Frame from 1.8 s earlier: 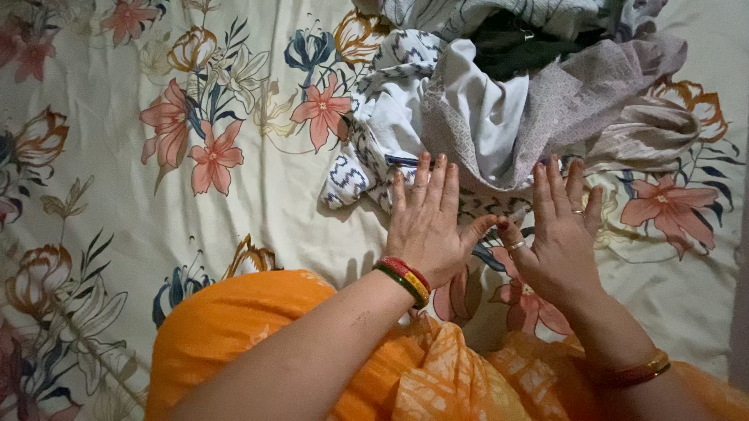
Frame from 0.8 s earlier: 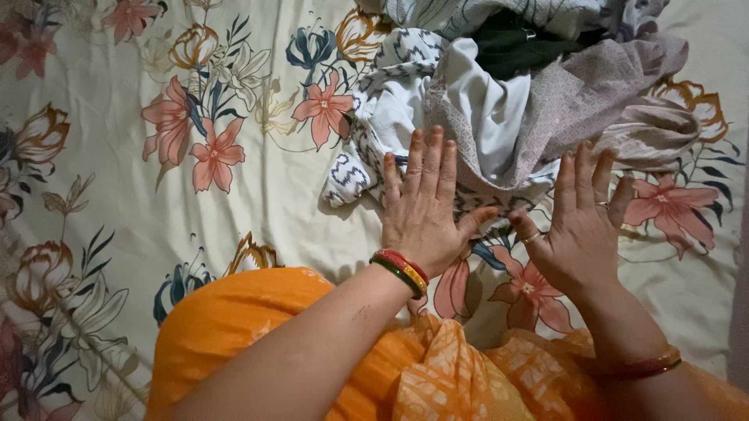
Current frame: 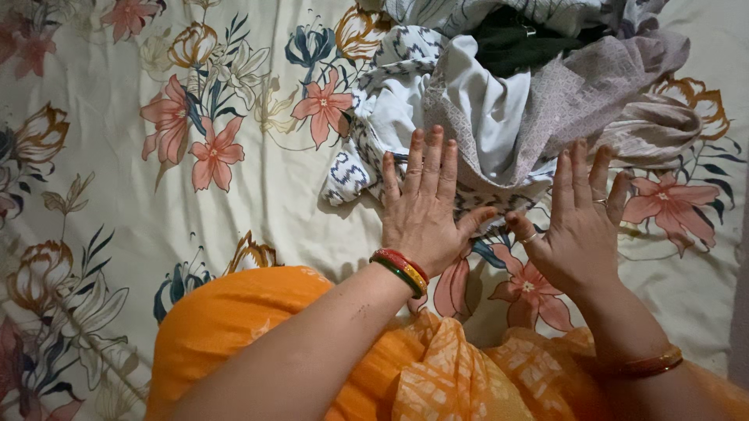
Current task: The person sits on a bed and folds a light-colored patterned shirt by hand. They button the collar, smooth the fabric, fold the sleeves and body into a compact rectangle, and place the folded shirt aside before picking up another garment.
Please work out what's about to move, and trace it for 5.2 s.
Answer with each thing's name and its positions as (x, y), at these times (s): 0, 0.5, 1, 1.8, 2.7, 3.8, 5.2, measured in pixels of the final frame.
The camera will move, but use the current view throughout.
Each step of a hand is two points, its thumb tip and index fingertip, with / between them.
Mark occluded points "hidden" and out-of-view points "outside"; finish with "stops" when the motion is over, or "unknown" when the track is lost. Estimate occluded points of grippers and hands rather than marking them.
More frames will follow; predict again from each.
light mauve patterned shirt: (534, 106) (534, 106) (534, 106) (570, 111) (642, 112) outside (540, 205)
left hand: (490, 211)/(448, 139) (494, 212)/(451, 138) (494, 213)/(454, 139) (482, 228)/(488, 161) (522, 167)/(528, 146) outside outside
right hand: (510, 214)/(568, 151) (509, 215)/(563, 154) (498, 222)/(556, 167) (518, 196)/(518, 182) (609, 184)/(583, 140) unknown

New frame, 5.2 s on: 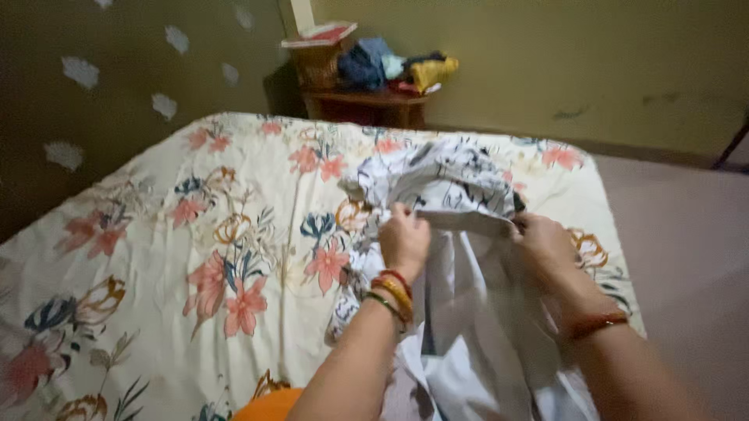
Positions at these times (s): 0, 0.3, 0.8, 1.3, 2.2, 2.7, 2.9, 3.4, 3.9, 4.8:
light mauve patterned shirt: (480, 316) (477, 344) (480, 343) (482, 344) (480, 331) stops
left hand: (421, 218)/(409, 213) (456, 286)/(438, 267) (452, 261)/(433, 243) (467, 307)/(463, 299) (468, 270)/(465, 261) (474, 276)/(472, 269) (469, 277)/(464, 271) (469, 280)/(465, 273) (471, 280)/(465, 272) (468, 279)/(457, 269)
right hand: (510, 228)/(510, 224) (487, 274)/(495, 252) (489, 289)/(502, 292) (494, 293)/(496, 300) (487, 281)/(486, 275) (487, 281)/(487, 272) (485, 283)/(486, 269) (487, 287)/(484, 277) (479, 291)/(475, 290) (484, 291)/(484, 281)

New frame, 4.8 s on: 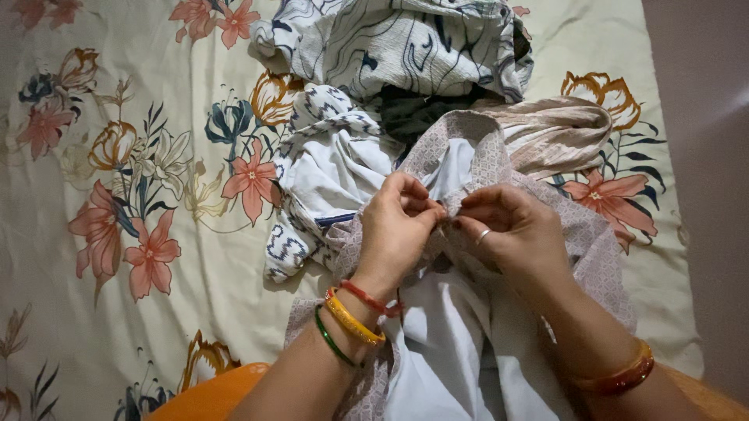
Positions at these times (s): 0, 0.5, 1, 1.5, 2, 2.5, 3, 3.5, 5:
left hand: (441, 209)/(424, 196) (446, 209)/(435, 197) (442, 205)/(423, 196) (443, 202)/(425, 189) (440, 209)/(423, 199) (445, 198)/(430, 188) (438, 238)/(424, 213) (463, 205)/(467, 199) (445, 210)/(447, 198)
right hand: (466, 224)/(466, 207) (460, 228)/(472, 206) (460, 225)/(463, 217) (458, 223)/(462, 212) (469, 217)/(465, 210) (465, 212)/(454, 218) (491, 217)/(478, 198) (474, 216)/(474, 205) (469, 215)/(463, 210)

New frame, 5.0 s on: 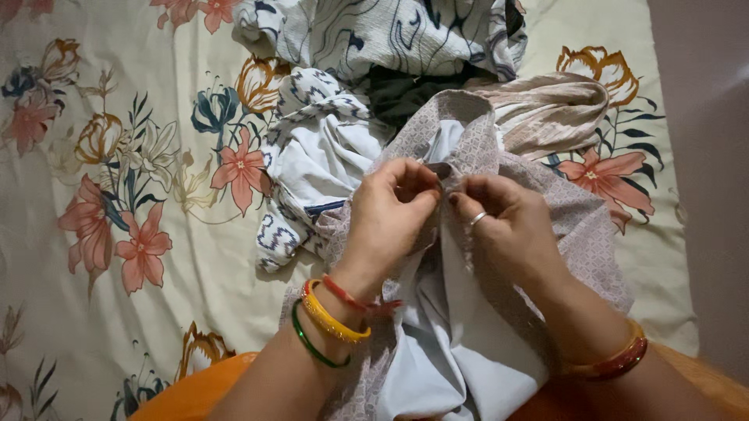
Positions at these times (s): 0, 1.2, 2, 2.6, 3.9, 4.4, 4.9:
light mauve patterned shirt: (454, 276) (423, 346) (410, 357) (415, 364) (422, 355) (416, 350) (418, 345)
left hand: (434, 193)/(436, 180) (405, 298)/(398, 279) (413, 308)/(413, 297) (424, 315)/(433, 310) (419, 302)/(416, 300) (396, 302)/(404, 269) (315, 251)/(299, 231)
right hand: (460, 197)/(454, 192) (437, 288)/(438, 267) (451, 333)/(445, 307) (448, 348)/(450, 326) (458, 318)/(447, 296) (466, 323)/(455, 321) (505, 351)/(497, 324)

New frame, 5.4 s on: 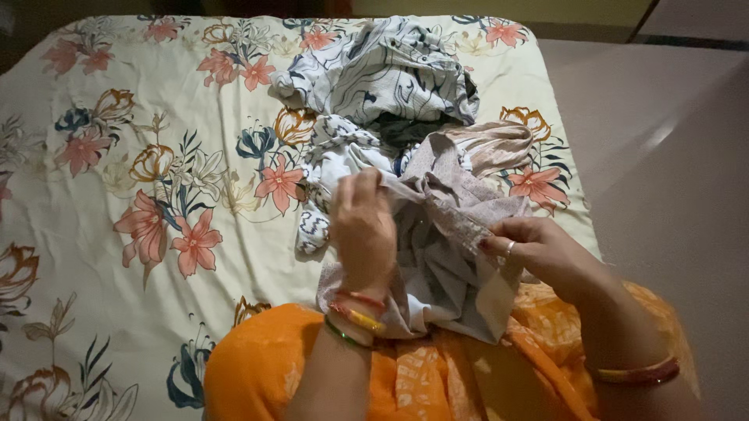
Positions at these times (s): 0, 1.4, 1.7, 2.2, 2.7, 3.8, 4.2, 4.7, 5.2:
light mauve patterned shirt: (433, 240) (442, 202) (416, 192) (424, 194) (423, 190) (434, 229) (422, 189) (415, 192) (419, 194)
left hand: (383, 186)/(379, 171) (465, 230)/(470, 225) (471, 238)/(477, 207) (457, 230)/(457, 217) (457, 225)/(456, 217) (374, 186)/(369, 170) (466, 231)/(473, 214) (481, 251)/(481, 226) (485, 259)/(482, 224)
right hand: (487, 244)/(483, 255) (485, 238)/(482, 218) (488, 242)/(481, 221) (482, 233)/(480, 220) (473, 238)/(466, 220) (516, 246)/(507, 247) (504, 231)/(494, 214) (507, 228)/(501, 203) (504, 235)/(500, 207)

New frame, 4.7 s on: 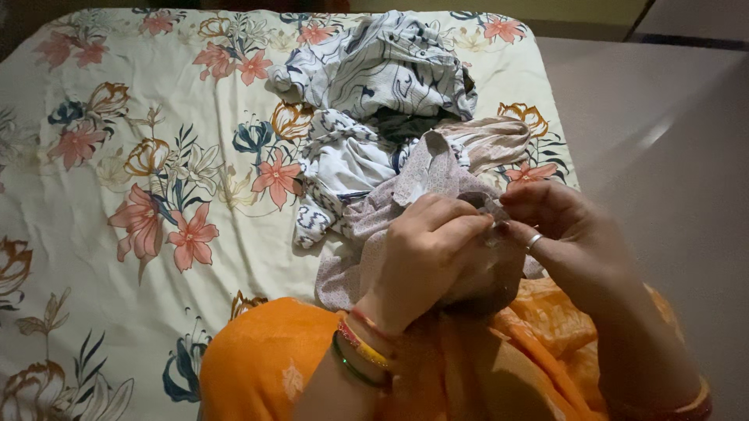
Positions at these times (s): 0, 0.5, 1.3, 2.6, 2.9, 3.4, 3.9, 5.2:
light mauve patterned shirt: (417, 188) (421, 190) (409, 219) (390, 226) (378, 226) (444, 230) (435, 232) (445, 239)
left hand: (484, 248)/(485, 223) (488, 256)/(486, 221) (504, 257)/(499, 226) (462, 227)/(462, 217) (455, 225)/(456, 206) (424, 211)/(425, 195) (377, 201)/(381, 181) (431, 224)/(435, 205)
right hand: (510, 226)/(504, 200) (507, 232)/(502, 204) (518, 240)/(512, 220) (477, 250)/(468, 209) (470, 251)/(459, 219) (508, 224)/(496, 223) (508, 238)/(503, 238) (509, 251)/(495, 233)

